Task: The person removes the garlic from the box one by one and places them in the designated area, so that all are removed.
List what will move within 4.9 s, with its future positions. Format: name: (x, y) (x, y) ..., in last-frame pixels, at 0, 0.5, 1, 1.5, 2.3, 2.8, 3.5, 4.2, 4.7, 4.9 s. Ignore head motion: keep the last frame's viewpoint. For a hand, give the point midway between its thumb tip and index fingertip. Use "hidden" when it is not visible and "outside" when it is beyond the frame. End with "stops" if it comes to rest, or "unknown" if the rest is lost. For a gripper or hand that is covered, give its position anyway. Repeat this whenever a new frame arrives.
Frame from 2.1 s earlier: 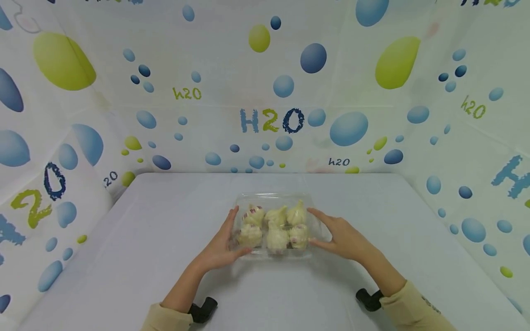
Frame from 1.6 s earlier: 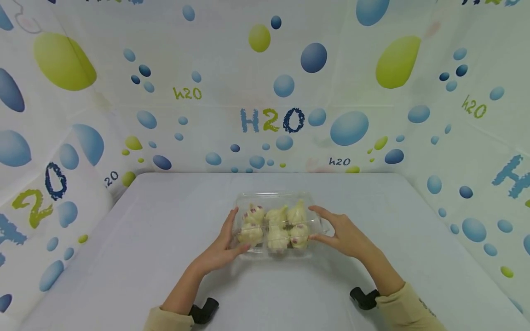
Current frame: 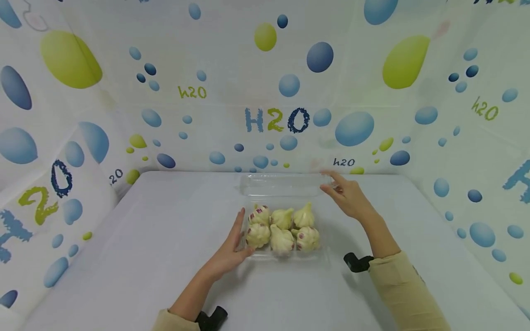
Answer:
right hand: (313, 180) (314, 172) (313, 173) (306, 179) (303, 186) (301, 188) (303, 183) (304, 186) (299, 187) (296, 188)

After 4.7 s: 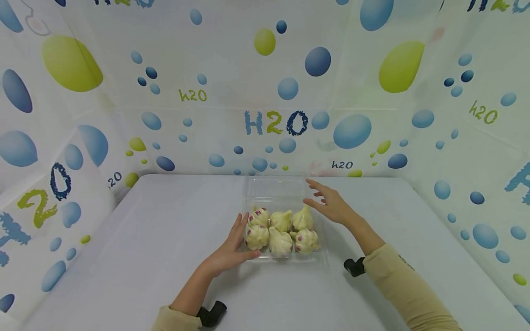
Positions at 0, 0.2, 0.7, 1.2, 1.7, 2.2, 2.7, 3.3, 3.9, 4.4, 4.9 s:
right hand: (299, 190) (296, 190) (286, 194) (276, 197) (267, 202) (258, 207) (252, 211) (249, 214) (247, 214) (248, 214) (249, 209)

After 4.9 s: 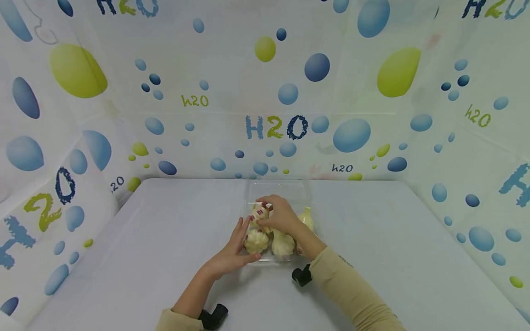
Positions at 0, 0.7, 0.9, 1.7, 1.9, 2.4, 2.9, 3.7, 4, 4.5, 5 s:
garlic bulb with purple marks: (262, 213) (263, 207) (266, 205) (283, 201) (288, 200) (299, 201) (311, 202) (326, 204) (334, 206) (343, 210) (344, 212)
right hand: (250, 212) (254, 205) (256, 203) (273, 197) (279, 197) (291, 199) (303, 199) (318, 201) (327, 203) (336, 209) (339, 210)

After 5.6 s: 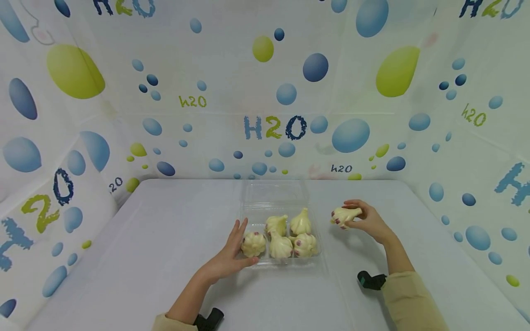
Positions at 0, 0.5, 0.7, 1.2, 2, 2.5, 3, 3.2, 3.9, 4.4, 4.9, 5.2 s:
right hand: (337, 213) (335, 215) (334, 217) (331, 214) (335, 209) (338, 204) (335, 202) (329, 203) (314, 206) (300, 204) (288, 206) (280, 208)

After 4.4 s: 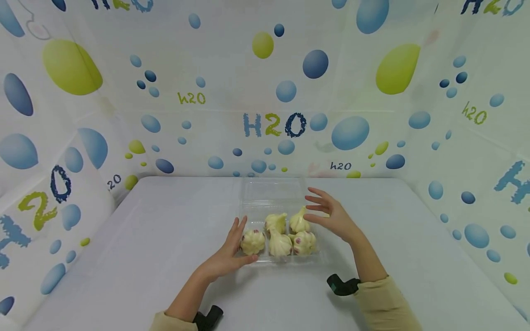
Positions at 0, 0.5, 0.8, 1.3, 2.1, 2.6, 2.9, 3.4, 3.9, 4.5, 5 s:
garlic bulb with purple marks: (276, 223) (276, 223) (276, 223) (276, 223) (274, 221) (272, 220) (272, 218) (273, 213) (277, 208) (289, 206) (306, 207)
right hand: (299, 202) (288, 204) (280, 206) (269, 209) (261, 213) (260, 213) (262, 212) (262, 211) (268, 206) (279, 205) (297, 205)

